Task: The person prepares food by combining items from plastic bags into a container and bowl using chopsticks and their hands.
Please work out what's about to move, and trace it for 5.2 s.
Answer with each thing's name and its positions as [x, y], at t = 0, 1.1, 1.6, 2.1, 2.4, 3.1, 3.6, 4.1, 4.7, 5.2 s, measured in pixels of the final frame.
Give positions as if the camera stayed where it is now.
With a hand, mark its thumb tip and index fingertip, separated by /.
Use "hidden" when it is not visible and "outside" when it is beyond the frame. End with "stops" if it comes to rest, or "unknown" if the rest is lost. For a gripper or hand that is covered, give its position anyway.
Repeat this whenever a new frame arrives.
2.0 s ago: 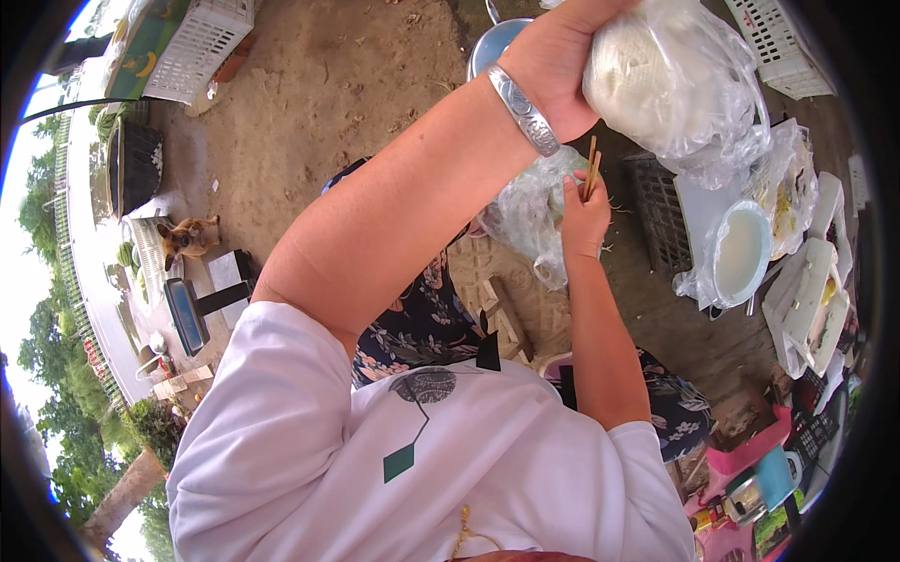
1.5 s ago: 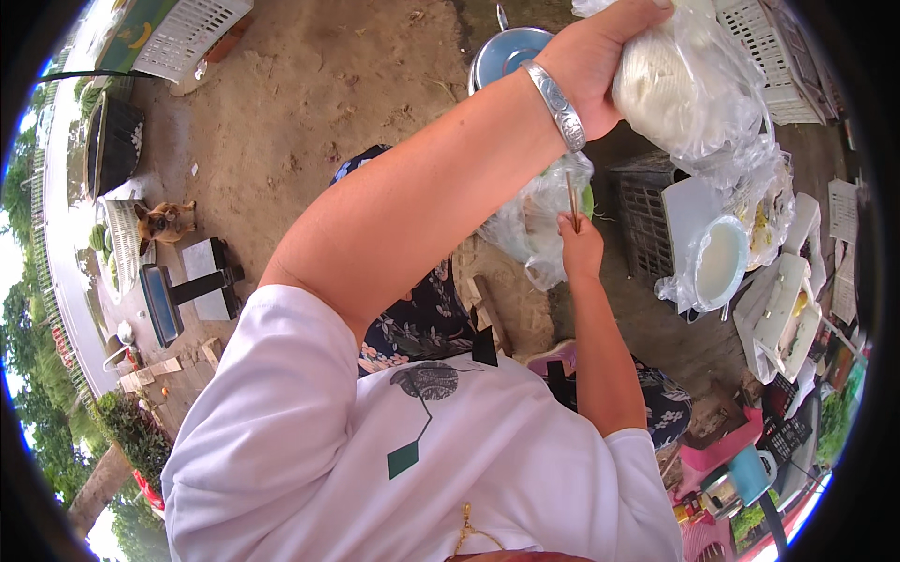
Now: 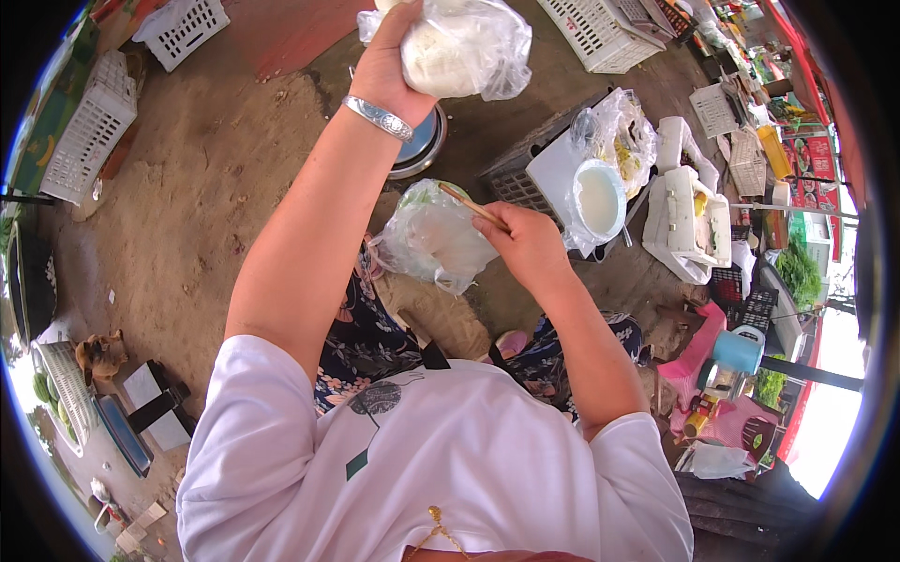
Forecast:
white steamed buns with plastic bag: [458, 46] [563, 94] [638, 62] [635, 59] [647, 58] [668, 68] [688, 82] [684, 62] [689, 72] [685, 73]
pair of wooden chopsticks: [475, 208] [759, 80] [755, 133] [722, 128] [704, 136] [691, 141] [655, 143] [668, 130] [684, 120] [704, 125]
clear plastic bag: [436, 236] [682, 104] [703, 100] [680, 105] [662, 106] [663, 115] [650, 119] [661, 102] [651, 105] [654, 107]
left hand: outside [571, 52]/[584, 57] [643, 34]/[659, 55] [640, 33]/[650, 54] [655, 37]/[663, 55] [670, 47]/[675, 57] [691, 63]/[693, 72] [690, 43]/[693, 52] [695, 49]/[702, 61] [692, 52]/[701, 66]
right hand: [482, 224]/[486, 215] [736, 65]/[731, 68] [744, 62]/[742, 69] [721, 93]/[717, 102] [703, 111]/[698, 118] [684, 142]/[689, 138] [642, 134]/[643, 133] [661, 118]/[661, 117] [681, 122]/[680, 121] [698, 125]/[697, 126]

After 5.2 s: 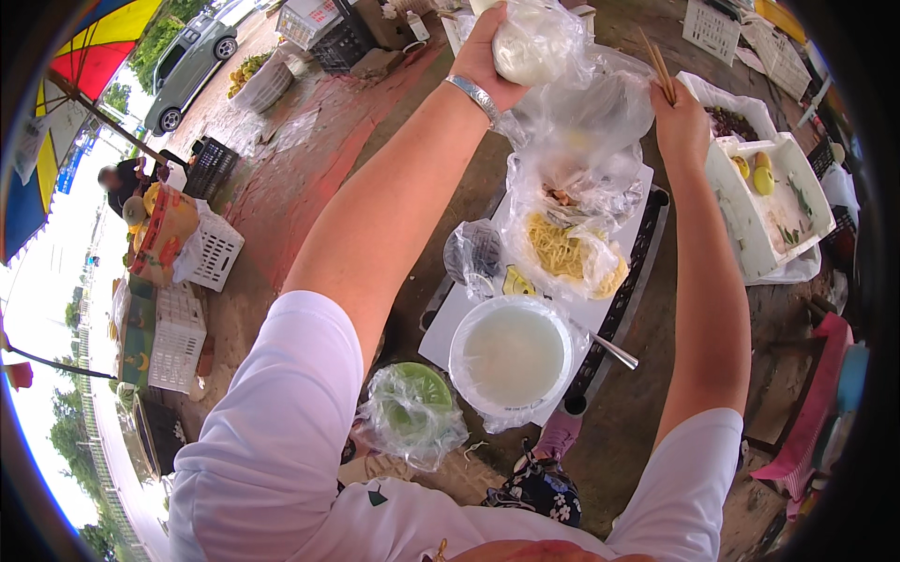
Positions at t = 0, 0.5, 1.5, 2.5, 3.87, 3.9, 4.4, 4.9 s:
white steamed buns with plastic bag: [539, 42] [423, 82] [244, 336] [247, 332] [264, 371] [265, 376] [327, 420] [314, 413]
pair of wooden chopsticks: [664, 77] [767, 263] [467, 479] [474, 373] [574, 476] [558, 471] [457, 420] [467, 452]
clear plastic bag: [584, 119] [690, 263] hidden hidden hidden hidden hidden hidden
clear plastic bag: [412, 420] [412, 420] [412, 420] [412, 403] [413, 417] [405, 426] [379, 461] [419, 438]
left hand: [505, 5]/[545, 5] [367, 40]/[449, 28] [194, 320]/[225, 286] [193, 304]/[210, 275] [209, 339]/[256, 303] [212, 347]/[261, 302] [308, 410]/[349, 387] [295, 403]/[336, 379]
right hand: [654, 86]/[660, 88] [761, 267]/[764, 270] [485, 486]/[471, 463] [462, 389]/[475, 387] [537, 453]/[554, 435] [518, 452]/[538, 434] [429, 419]/[439, 410] [460, 374]/[452, 385]

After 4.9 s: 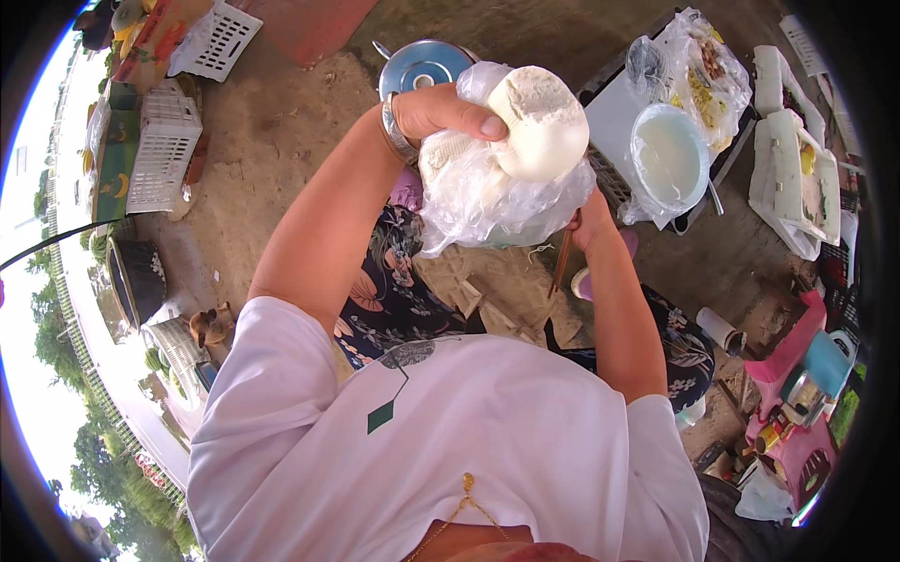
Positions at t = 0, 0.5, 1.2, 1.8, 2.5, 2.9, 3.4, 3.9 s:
white steamed buns with plastic bag: [503, 157] [491, 165] [483, 210] [464, 220] [462, 78] [427, 55] [467, 76] [447, 46]
pair of wooden chopsticks: [565, 250] [573, 246] [575, 192] [565, 179] [609, 181] [725, 274] [657, 214] [572, 159]
clear plastic bag: [527, 225] [517, 214] [524, 165] [505, 158] [530, 166] [635, 231] hidden hidden
left hand: [499, 136]/[535, 120] [496, 150]/[516, 135] [497, 214]/[508, 200] [488, 234]/[490, 210] [453, 45]/[486, 48] [382, 0]/outside outside outside
right hand: [579, 165]/[559, 176] [552, 177]/[541, 189] [552, 171]/[547, 172] [560, 179]/[562, 174] [591, 182]/[593, 180] [724, 278]/[728, 268] [644, 506]/[641, 505] [577, 192]/[580, 186]

